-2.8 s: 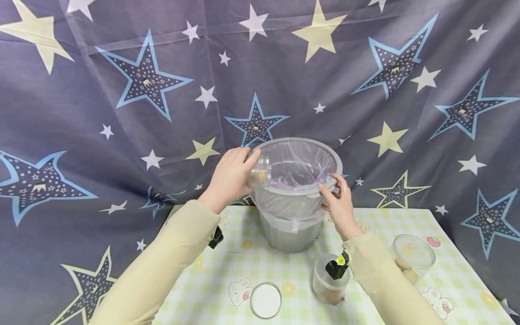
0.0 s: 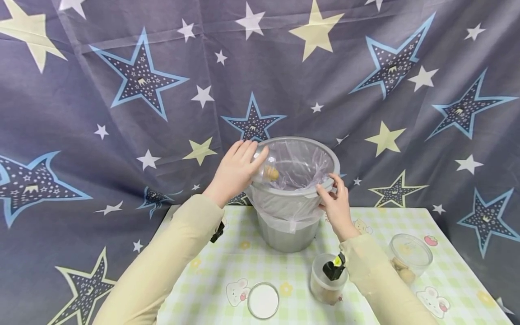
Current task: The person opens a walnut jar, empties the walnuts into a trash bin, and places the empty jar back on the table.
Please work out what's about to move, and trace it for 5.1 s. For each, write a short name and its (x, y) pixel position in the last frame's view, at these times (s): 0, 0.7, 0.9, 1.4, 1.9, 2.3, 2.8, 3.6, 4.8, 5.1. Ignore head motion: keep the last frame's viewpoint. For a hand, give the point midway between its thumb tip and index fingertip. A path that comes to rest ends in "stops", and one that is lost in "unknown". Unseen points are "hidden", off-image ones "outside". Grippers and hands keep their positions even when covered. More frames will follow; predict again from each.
clear plastic jar: (262, 165) (259, 165) (255, 166) (248, 165) (241, 180) (238, 198) (228, 219) (221, 246) (229, 249) (228, 248)
left hand: (252, 158) (250, 157) (247, 161) (243, 163) (241, 181) (234, 200) (223, 219) (216, 245) (224, 246) (223, 244)

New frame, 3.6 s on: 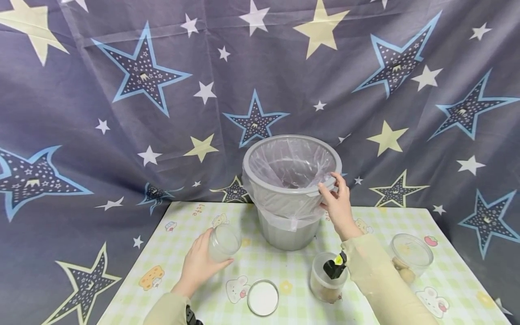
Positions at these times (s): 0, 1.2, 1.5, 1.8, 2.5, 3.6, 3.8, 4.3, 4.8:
clear plastic jar: (223, 244) (230, 247) (229, 246) (227, 246) (221, 252) stops
left hand: (217, 242) (224, 244) (223, 242) (222, 242) (215, 249) (207, 251) (207, 246) (212, 237) (233, 243)
right hand: (319, 178) (319, 177) (319, 177) (318, 177) (319, 178) (321, 178) (329, 182) (330, 211) (338, 233)

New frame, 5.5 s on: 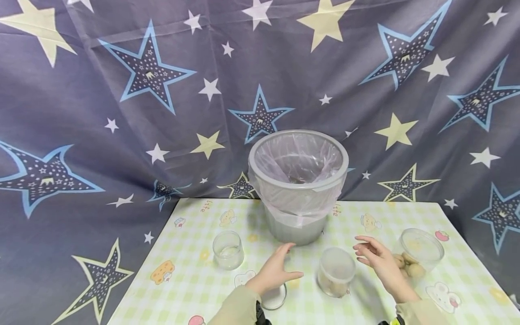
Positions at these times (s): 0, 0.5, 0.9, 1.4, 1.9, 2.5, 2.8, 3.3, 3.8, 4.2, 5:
clear plastic jar: (335, 276) (335, 276) (336, 273) (328, 273) (313, 264) (301, 257) (301, 260) (300, 261) (299, 262) (298, 263) (298, 274)
translucent round jar lid: (337, 265) (337, 265) (337, 265) (331, 261) (317, 252) (309, 252) (310, 259) (310, 261) (310, 261) (311, 262) (312, 270)
left hand: (292, 256) (315, 265) (331, 269) (324, 266) (309, 257) (296, 255) (294, 260) (292, 261) (292, 261) (294, 263) (292, 270)
right hand: (347, 238) (352, 240) (358, 240) (354, 239) (347, 237) (323, 244) (314, 248) (299, 256) (296, 256) (297, 256) (296, 268)

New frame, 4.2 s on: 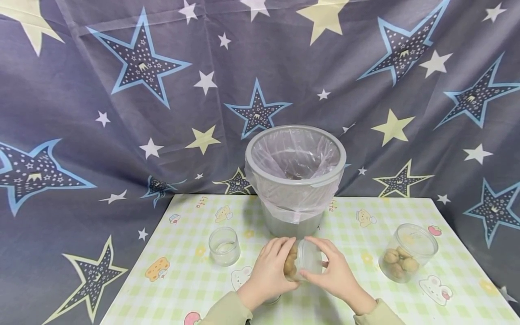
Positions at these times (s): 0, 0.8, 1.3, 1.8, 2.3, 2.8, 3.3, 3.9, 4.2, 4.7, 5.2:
clear plastic jar: (297, 260) (296, 270) (294, 267) (292, 269) (294, 269) (293, 271) (292, 271) (291, 272) (291, 271) (289, 272) (287, 274)
translucent round jar lid: (310, 259) (310, 267) (307, 262) (308, 265) (308, 265) (309, 267) (307, 267) (307, 269) (307, 266) (304, 266) (303, 269)
left hand: (291, 259) (289, 267) (286, 262) (285, 264) (286, 266) (287, 268) (286, 267) (286, 269) (285, 267) (283, 267) (281, 271)
right hand: (294, 253) (294, 265) (297, 248) (294, 258) (295, 250) (294, 257) (294, 259) (291, 254) (292, 260) (289, 249) (287, 265)

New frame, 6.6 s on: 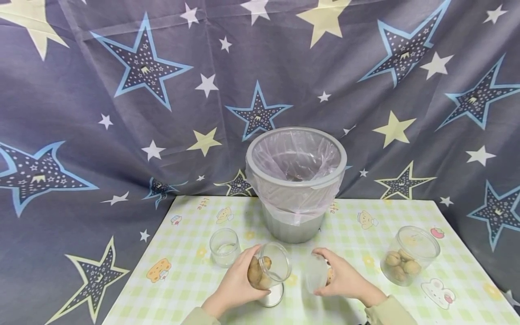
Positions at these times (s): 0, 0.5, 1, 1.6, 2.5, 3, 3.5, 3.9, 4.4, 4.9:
clear plastic jar: (268, 267) (261, 265) (261, 265) (259, 264) (256, 264) stops
translucent round jar lid: (317, 273) (309, 277) (305, 281) (305, 285) (305, 289) stops
left hand: (259, 266) (252, 264) (252, 264) (250, 262) (248, 262) stops
right hand: (304, 269) (297, 274) (293, 277) (294, 279) (294, 288) (294, 282) (300, 257) (312, 234) (328, 195) (326, 172)

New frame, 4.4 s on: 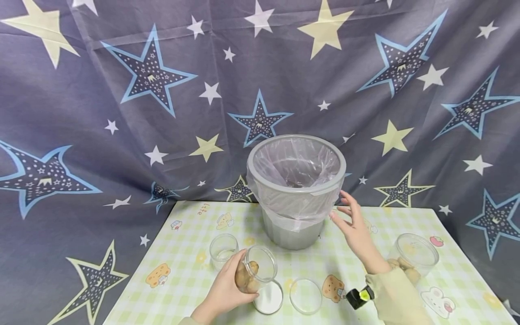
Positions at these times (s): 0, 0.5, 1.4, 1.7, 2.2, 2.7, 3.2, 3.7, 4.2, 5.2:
clear plastic jar: (255, 270) (254, 270) (248, 261) (244, 248) (241, 221) (243, 190) (255, 175) (260, 168) (263, 165) (268, 166)
left hand: (247, 269) (246, 270) (241, 259) (236, 248) (232, 221) (236, 192) (244, 173) (248, 165) (251, 163) (258, 164)
right hand: (328, 201) (326, 178) (321, 177) stops

